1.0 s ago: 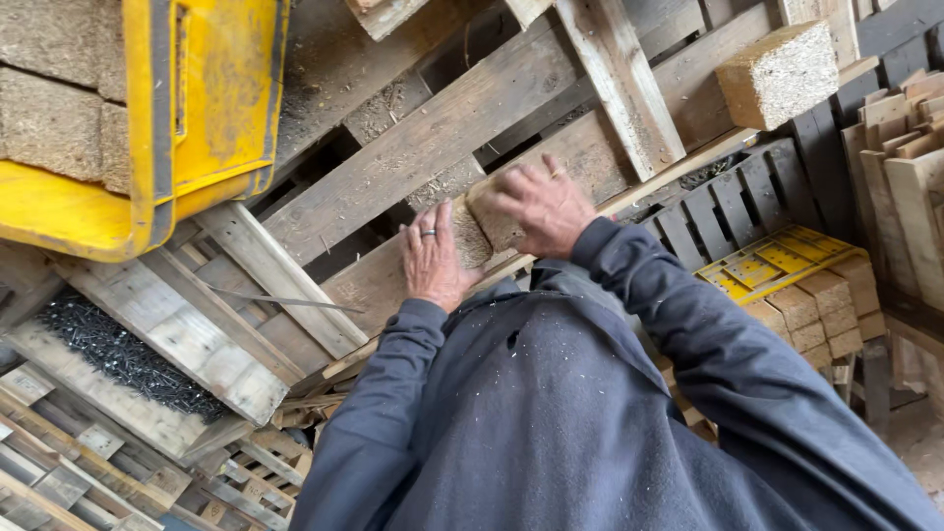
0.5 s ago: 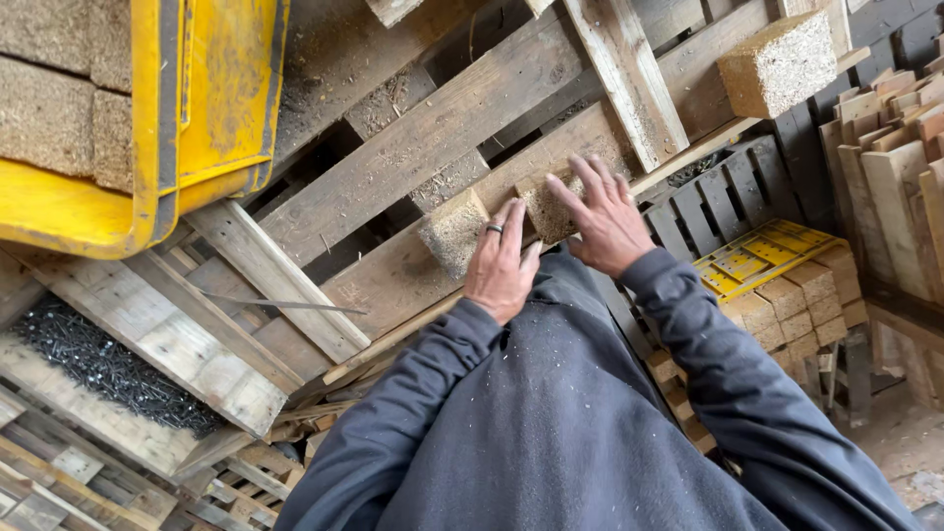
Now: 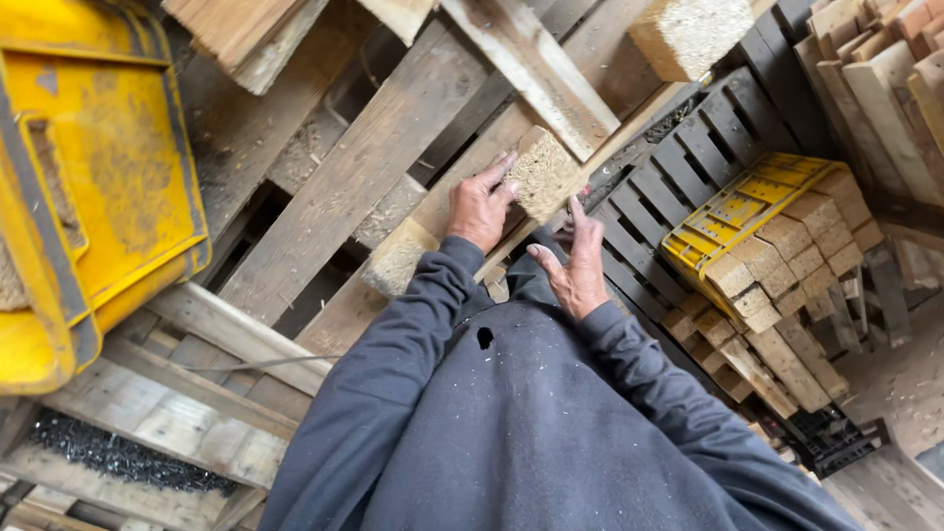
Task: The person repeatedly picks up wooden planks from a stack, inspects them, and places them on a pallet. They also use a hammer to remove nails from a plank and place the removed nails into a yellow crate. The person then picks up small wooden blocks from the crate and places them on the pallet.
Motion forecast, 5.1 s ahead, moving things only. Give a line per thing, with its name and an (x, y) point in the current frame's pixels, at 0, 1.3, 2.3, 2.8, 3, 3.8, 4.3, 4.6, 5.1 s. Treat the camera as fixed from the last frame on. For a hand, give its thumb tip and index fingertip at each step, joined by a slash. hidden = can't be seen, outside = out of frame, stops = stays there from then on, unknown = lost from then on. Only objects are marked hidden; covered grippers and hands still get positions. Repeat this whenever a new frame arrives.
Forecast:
chipboard block: (398, 258) (418, 256) (441, 270) (420, 305) (428, 282) (432, 268) (454, 258) (462, 255) (451, 248)
left hand: (515, 183)/(513, 148) (417, 203)/(392, 214) (480, 294)/(450, 246) (427, 325)/(409, 262) (432, 312)/(421, 263) (454, 274)/(417, 219) (467, 171)/(479, 193) (461, 186)/(462, 193) (430, 213)/(453, 210)
right hand: (527, 246)/(572, 189) (470, 221)/(462, 239) (505, 273)/(493, 253) (460, 312)/(464, 286) (461, 307)/(477, 271) (466, 289)/(485, 256) (422, 289)/(426, 299) (471, 287)/(469, 297) (487, 272)/(501, 212)

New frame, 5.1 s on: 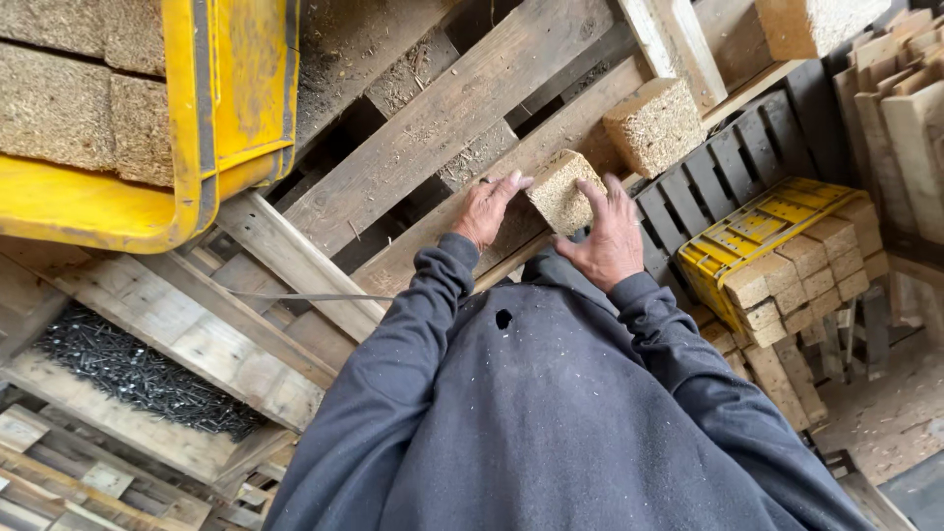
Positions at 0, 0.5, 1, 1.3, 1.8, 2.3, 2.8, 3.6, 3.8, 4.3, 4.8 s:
chipboard block: (565, 192) (576, 185) (536, 221) (550, 207) (617, 160) (617, 160) (617, 160) hidden hidden hidden hidden
reddish-brown wooden plank: hidden hidden outside outside outside (634, 56) (750, 75) (642, 139) (637, 143) (604, 156) (607, 164)
left hand: (525, 164)/(537, 170) (539, 183)/(545, 160) (501, 230)/(488, 210) (513, 165)/(504, 119) outside (610, 132)/(605, 51) (647, 192)/(640, 161) (642, 154)/(635, 85) (675, 163)/(671, 77) (601, 213)/(586, 141) (608, 220)/(585, 154)
right hand: (557, 239)/(586, 178) (567, 227)/(590, 165) (523, 277)/(530, 219) (563, 229)/(559, 201) outside outside outside (815, 70)/outside (757, 102)/(841, 22) (727, 110)/(802, 36) (725, 112)/(800, 38)

